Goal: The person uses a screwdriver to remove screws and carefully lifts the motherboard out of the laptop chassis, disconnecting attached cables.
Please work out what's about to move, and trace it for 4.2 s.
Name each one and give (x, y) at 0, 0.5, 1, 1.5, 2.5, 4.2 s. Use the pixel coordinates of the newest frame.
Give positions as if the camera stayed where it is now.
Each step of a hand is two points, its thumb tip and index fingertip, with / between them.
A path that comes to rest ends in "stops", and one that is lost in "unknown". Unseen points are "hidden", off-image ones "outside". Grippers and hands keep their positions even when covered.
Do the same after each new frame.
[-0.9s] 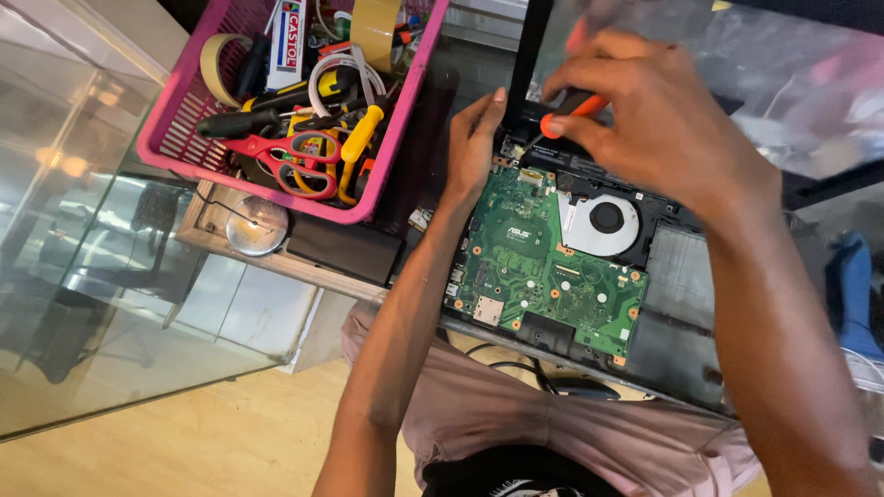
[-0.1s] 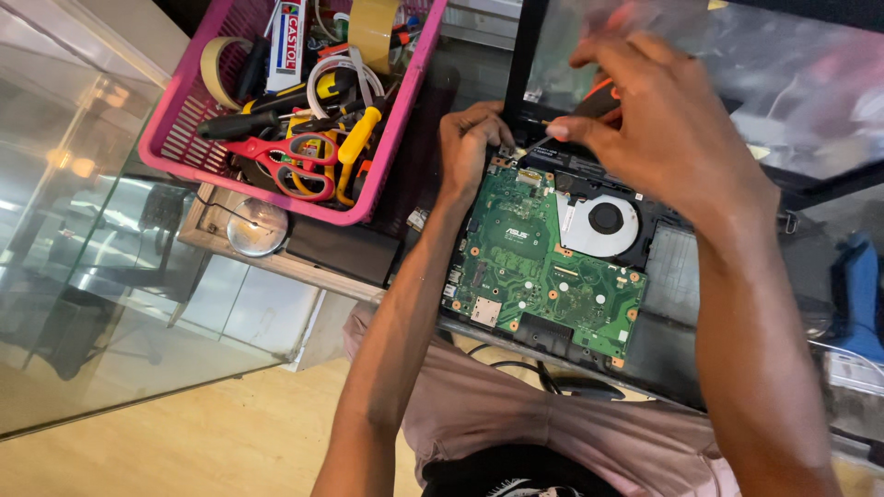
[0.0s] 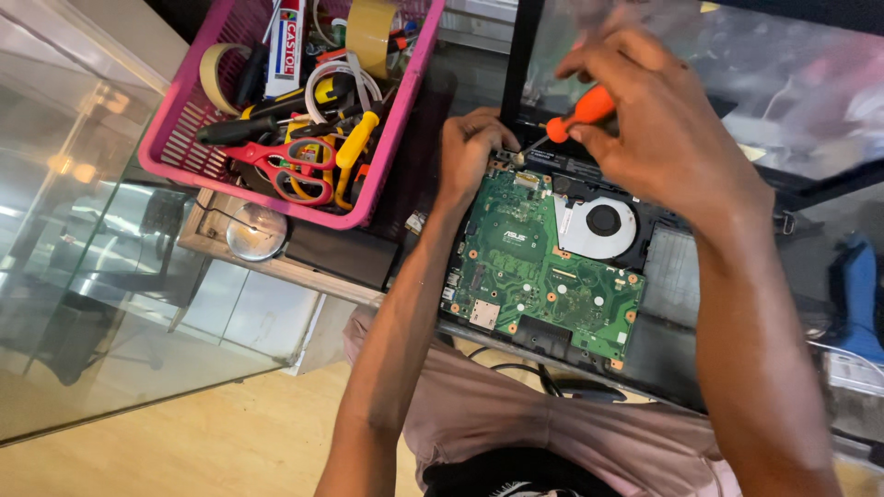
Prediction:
orange and black screwdriver: (576, 117) (622, 101) (611, 115) (568, 119) (519, 115) (527, 94)
left hand: (499, 139)/(517, 142) (506, 150)/(524, 143) (530, 149)/(543, 145) (491, 130)/(502, 145) (497, 117)/(496, 143) (510, 144)/(516, 139)
right hand: (564, 136)/(562, 77) (610, 104)/(618, 68) (610, 118)/(610, 91) (546, 136)/(567, 97) (517, 115)/(530, 87) (519, 75)/(540, 47)

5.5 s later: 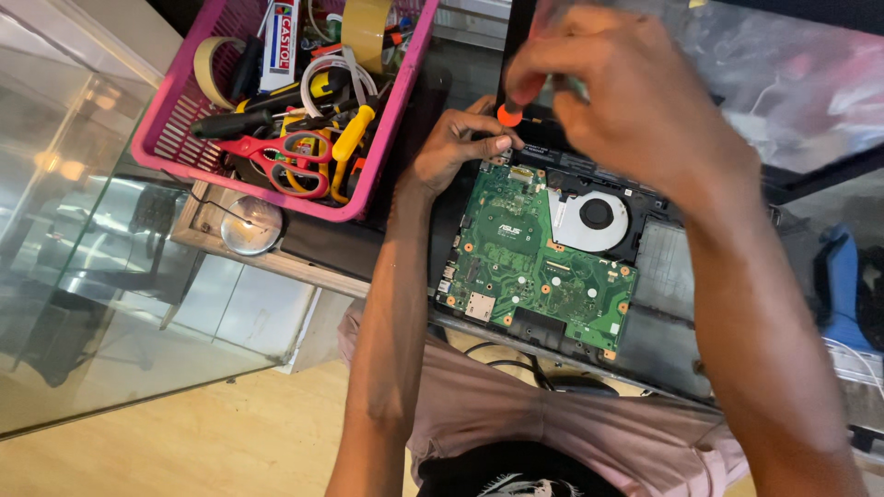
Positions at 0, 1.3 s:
orange and black screwdriver: (518, 99) (617, 75)
right hand: (555, 92)/(530, 98) (637, 59)/(646, 29)

